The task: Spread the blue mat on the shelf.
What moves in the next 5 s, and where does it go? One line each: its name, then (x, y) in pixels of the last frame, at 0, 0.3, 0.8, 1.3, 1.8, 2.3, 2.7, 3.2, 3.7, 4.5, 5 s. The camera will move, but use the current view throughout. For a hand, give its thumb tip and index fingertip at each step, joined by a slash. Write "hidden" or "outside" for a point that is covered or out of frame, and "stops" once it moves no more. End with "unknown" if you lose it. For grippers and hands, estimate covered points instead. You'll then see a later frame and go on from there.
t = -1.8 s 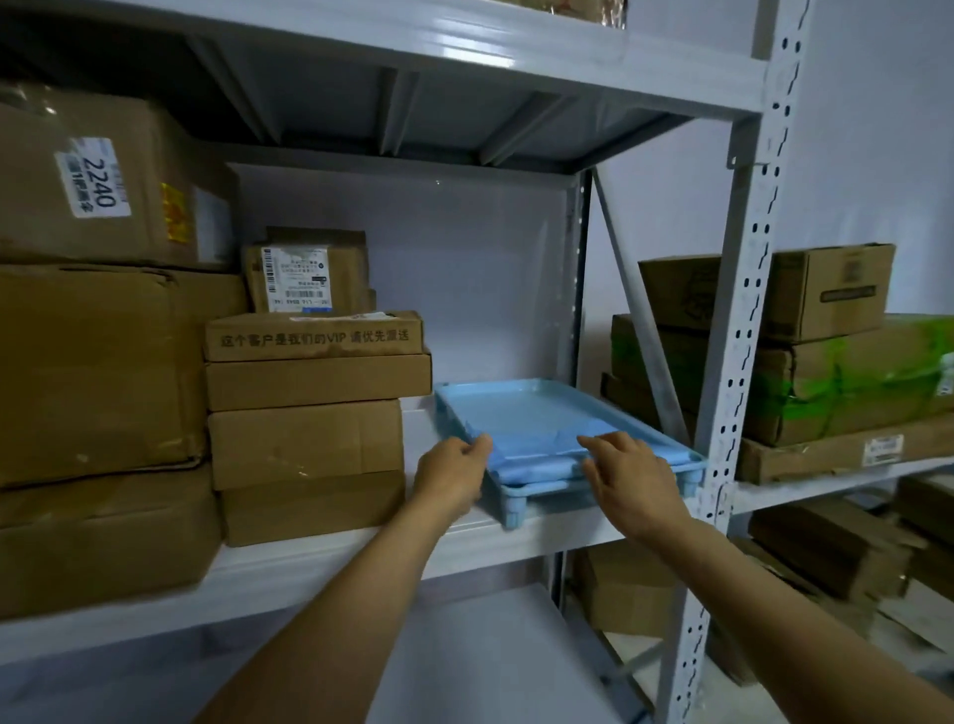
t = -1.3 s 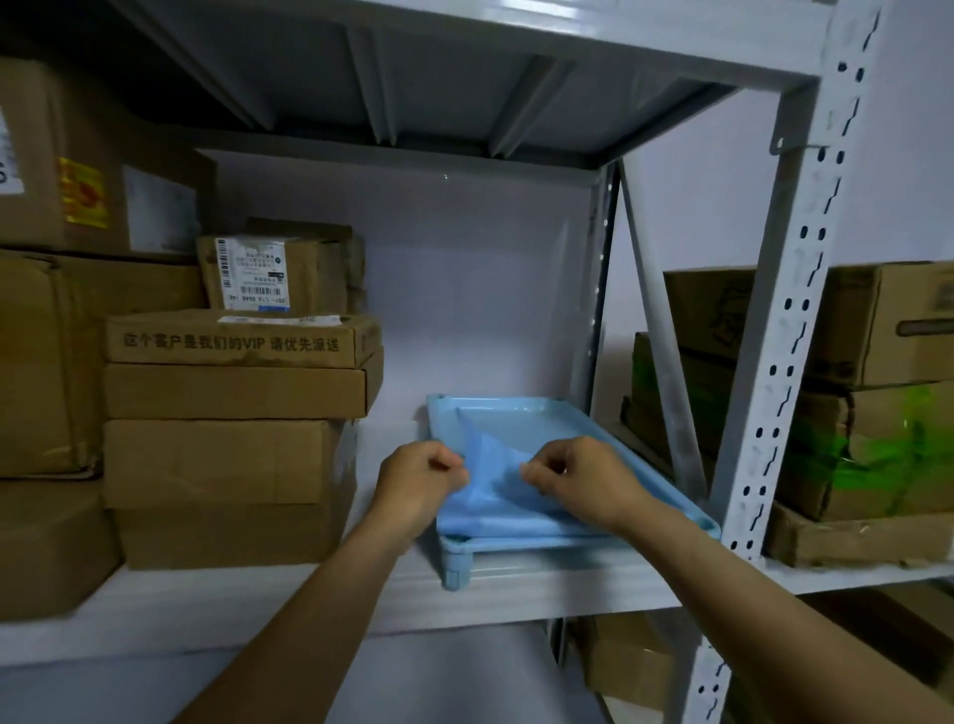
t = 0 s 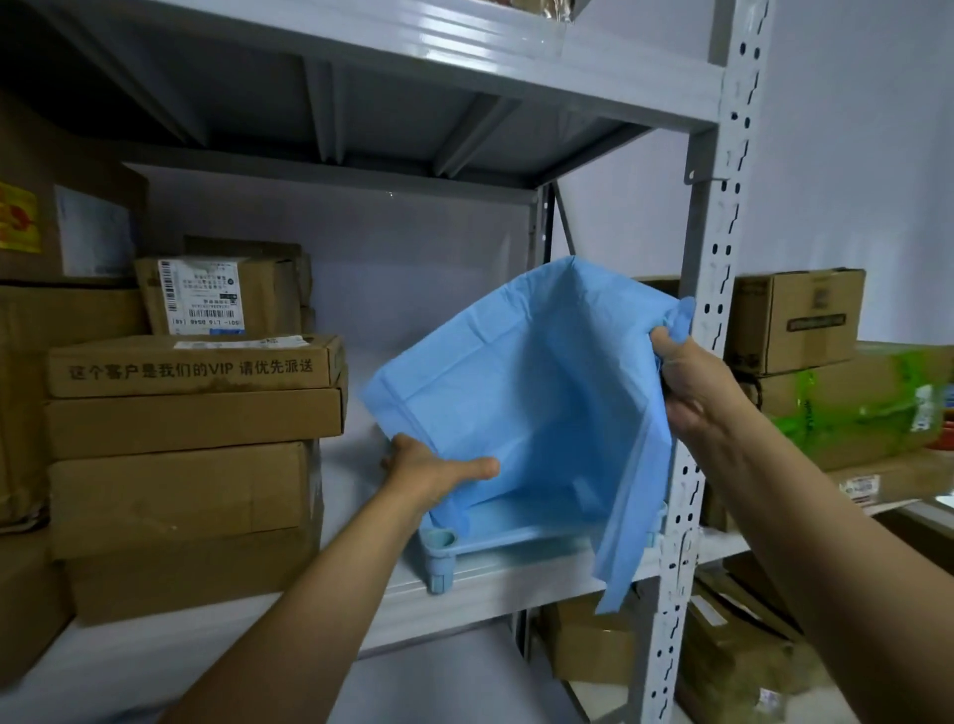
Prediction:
blue and white mat: (537, 396) (547, 404) (554, 373) (609, 417) (586, 429) (582, 485) (530, 548) (497, 457) (444, 422) (503, 469) (494, 394)
left hand: (511, 455)/(419, 441) (640, 578)/(598, 460) (471, 353)/(499, 331) (557, 430)/(547, 419) (540, 426)/(534, 450) (505, 470)/(473, 435) (518, 493)/(491, 517) (428, 349)/(431, 355) (411, 321)/(419, 311) (452, 308)/(442, 290) unknown
right hand: (639, 330)/(619, 318) (653, 319)/(632, 321) (658, 343)/(641, 336) (544, 419)/(552, 402) (635, 343)/(630, 348) (631, 430)/(648, 429) (649, 372)/(639, 379) (667, 323)/(655, 338) (651, 317)/(700, 289) (570, 318)/(587, 293) (504, 339)/(510, 317)

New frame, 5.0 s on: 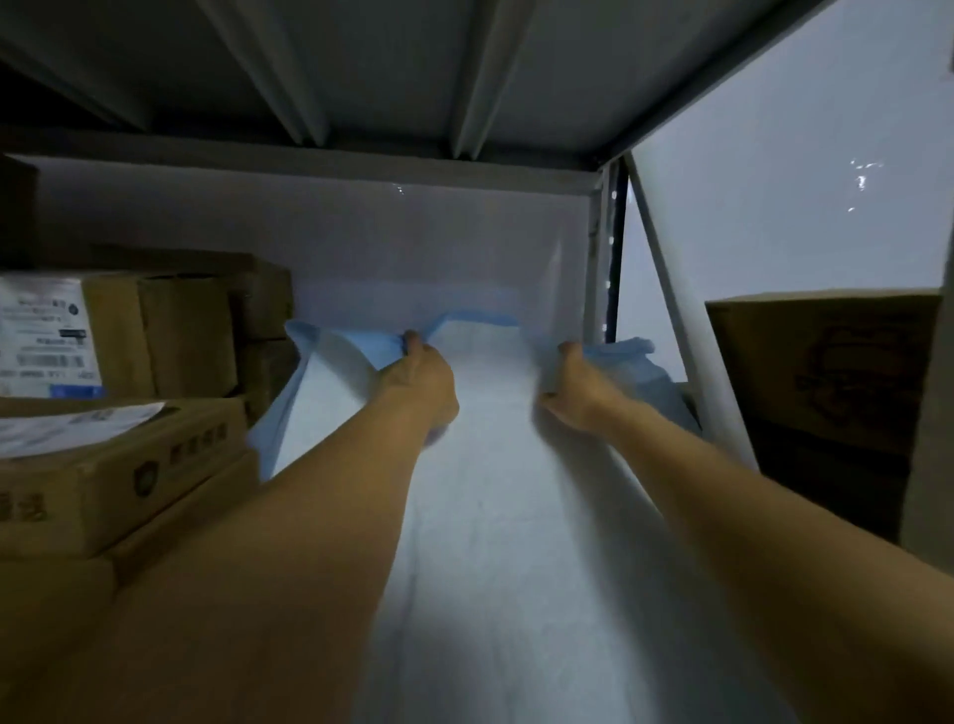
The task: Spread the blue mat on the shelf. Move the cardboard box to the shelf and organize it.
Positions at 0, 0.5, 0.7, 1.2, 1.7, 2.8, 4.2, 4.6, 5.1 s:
blue and white mat: (499, 545) (472, 591) (479, 600) (493, 621) (523, 657) (507, 581) (507, 647) stops
flat cardboard box with VIP print: (97, 463) (97, 463) (97, 463) (97, 463) (97, 463) (97, 463) (130, 438) (239, 387) (439, 436)
flat plain cardboard box: (104, 575) (104, 575) (104, 575) (104, 575) (104, 575) (104, 575) (134, 539) (220, 515) (361, 613)
right hand: (550, 389)/(562, 355) (525, 471)/(525, 448) (510, 466)/(516, 444) (537, 471)/(542, 472) (612, 549)/(620, 540) outside (68, 464)/(91, 542) (325, 463)/(278, 497) (566, 454)/(528, 502)

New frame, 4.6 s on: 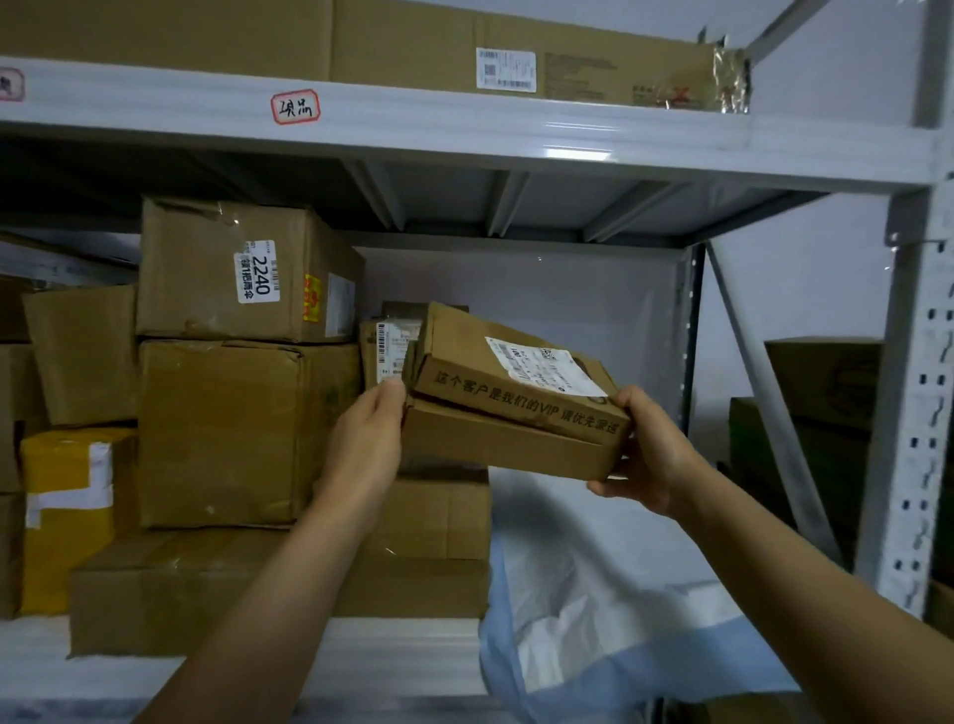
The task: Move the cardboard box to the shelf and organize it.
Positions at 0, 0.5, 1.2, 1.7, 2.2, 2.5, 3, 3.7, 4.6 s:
flat cardboard box with VIP print: (514, 381) (612, 411) (648, 377) (627, 436) (613, 454) (624, 452) (624, 452) (628, 444) (628, 444)
flat plain cardboard box: (507, 443) (589, 487) (615, 457) (611, 492) (617, 496) (622, 491) (623, 490) (585, 479) (585, 479)
small box with white and blue label: (391, 351) (391, 351) (391, 351) (391, 351) (391, 351) (391, 351) (391, 351) (414, 360) (477, 344)
left hand: (391, 373)/(427, 395) (531, 424)/(520, 372) (563, 427)/(570, 427) (557, 458)/(564, 467) (596, 483)/(575, 457) (588, 473)/(563, 450) (575, 474)/(563, 434) (386, 358)/(377, 349) (395, 360)/(383, 341)
right hand: (607, 405)/(580, 420) (700, 408)/(682, 429) (708, 385)/(693, 391) (681, 424)/(674, 437) (662, 435)/(667, 451) (656, 467)/(669, 445) (662, 468)/(653, 451) (472, 361)/(500, 341) (506, 345)/(496, 361)

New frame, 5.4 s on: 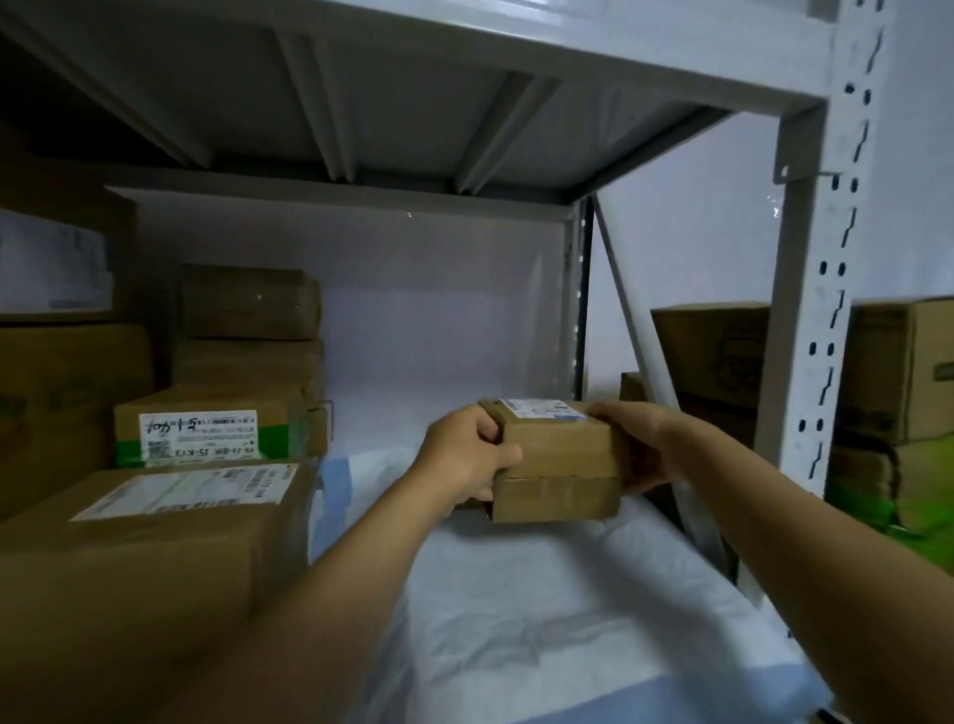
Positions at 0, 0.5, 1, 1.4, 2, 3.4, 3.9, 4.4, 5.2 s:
small box with white and blue label: (555, 458) (559, 489) (559, 504) (559, 504) (559, 504) hidden hidden hidden hidden
medium cardboard box with dark stain: (149, 590) (149, 590) (149, 590) (149, 590) (141, 610) (611, 517) (595, 507) (583, 519) (589, 532)
left hand: (518, 452)/(505, 441) (509, 491)/(505, 483) (472, 437)/(471, 443) (27, 487)/(80, 431) outside (577, 467)/(502, 402) (569, 560)/(495, 443) (554, 593)/(496, 492) (519, 457)/(483, 436)
right hand: (582, 414)/(597, 437) (582, 440)/(594, 458) (505, 396)/(510, 411) (300, 458)/(305, 484) (193, 632)/(245, 594) (670, 397)/(686, 424) (655, 524)/(658, 471) (653, 598)/(643, 534) (655, 444)/(643, 451)

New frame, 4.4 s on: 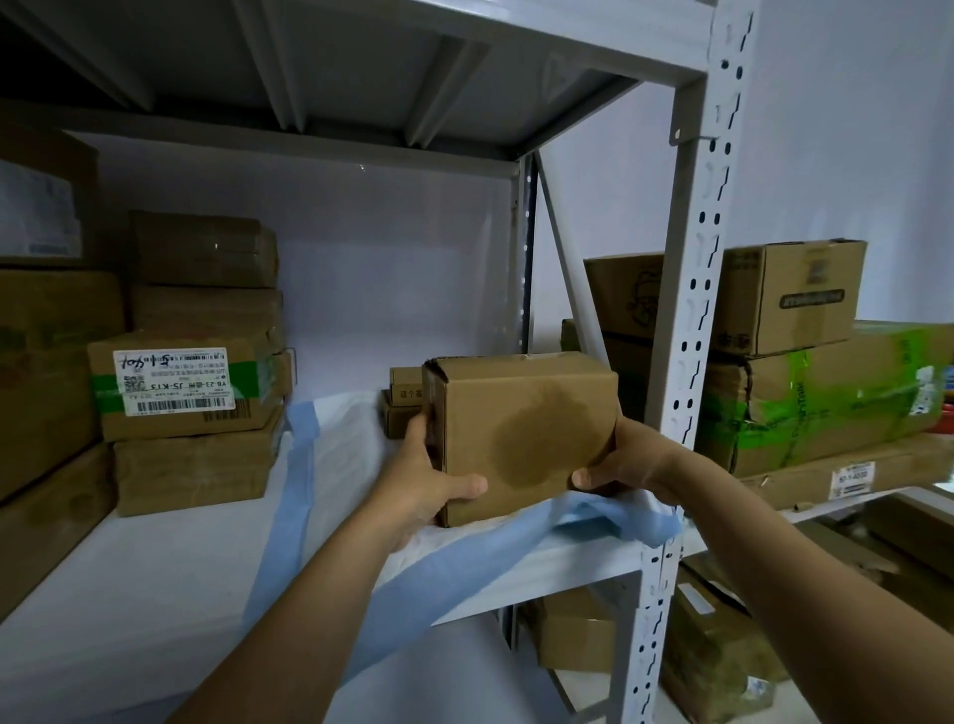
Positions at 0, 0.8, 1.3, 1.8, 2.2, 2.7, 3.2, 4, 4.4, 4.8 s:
medium cardboard box with dark stain: (522, 436) (526, 445) (517, 405) stops
small dark brown taped box: (204, 251) (204, 251) (204, 251) (204, 251) (204, 251) (204, 251) (256, 226) (283, 202) (340, 182) (430, 215)
light brown taped box: (209, 313) (209, 313) (209, 313) (209, 313) (209, 313) (209, 313) (217, 301) (244, 273) (303, 258) (403, 295)
left hand: (491, 480)/(447, 411) (461, 373)/(434, 362) (304, 316)/(301, 332) (153, 272)/(132, 252) (163, 253)/(135, 244) (146, 244)/(139, 247) (167, 259)/(168, 269) (199, 213)/(213, 231) (271, 199)/(275, 226) (368, 240)/(370, 277)
right hand: (570, 485)/(565, 439) (574, 365)/(567, 373) (370, 290)/(381, 308) (286, 247)/(296, 264) (267, 240)/(269, 259) (277, 204)/(274, 250) (302, 217)/(285, 247) (336, 186)/(321, 213) (387, 158)/(385, 187) (469, 185)/(457, 216)

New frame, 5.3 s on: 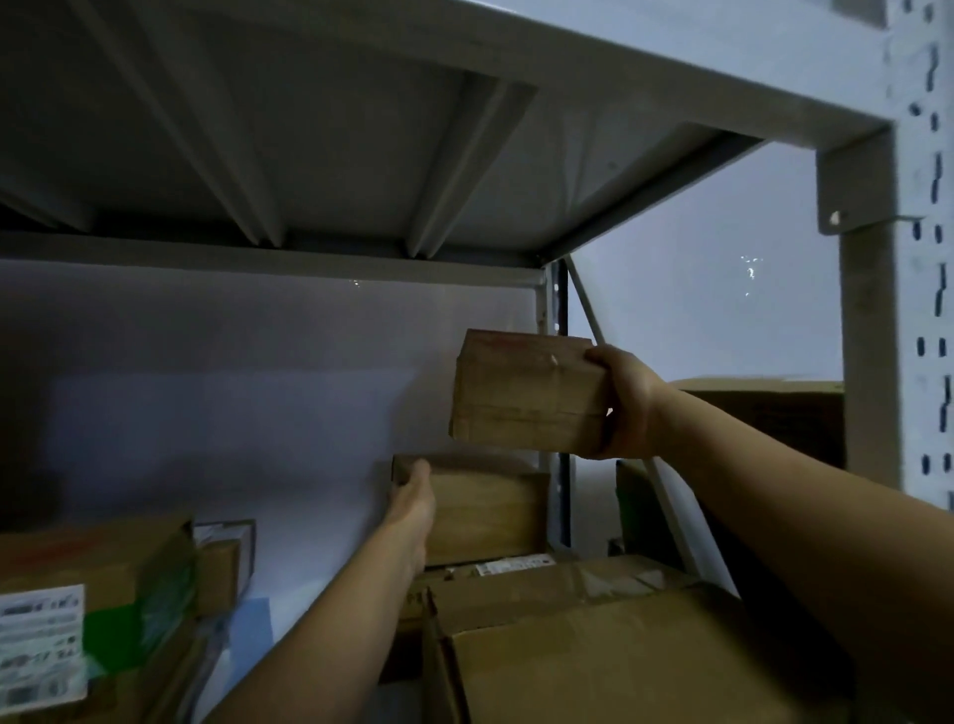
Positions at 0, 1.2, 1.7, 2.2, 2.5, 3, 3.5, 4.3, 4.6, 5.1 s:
small dark brown taped box: (531, 393) (473, 432) (448, 433) stops
small box with green tape: (82, 620) (82, 620) (82, 620) (82, 620) (43, 639) (37, 645) (147, 494) (516, 476) (510, 514) (525, 516)
left hand: (415, 457)/(400, 480) (423, 468)/(411, 426) (302, 452)/(299, 474) outside outside outside outside (433, 463)/(434, 438) (430, 496)/(435, 491) (427, 502)/(436, 519)
right hand: (579, 352)/(571, 390) (522, 441)/(516, 445) (434, 402)/(444, 424) (47, 610)/(167, 475) (44, 645)/(168, 506) (53, 654)/(166, 515) (196, 396)/(221, 455) (550, 426)/(562, 435) (549, 462)/(568, 505) (536, 455)/(550, 460)

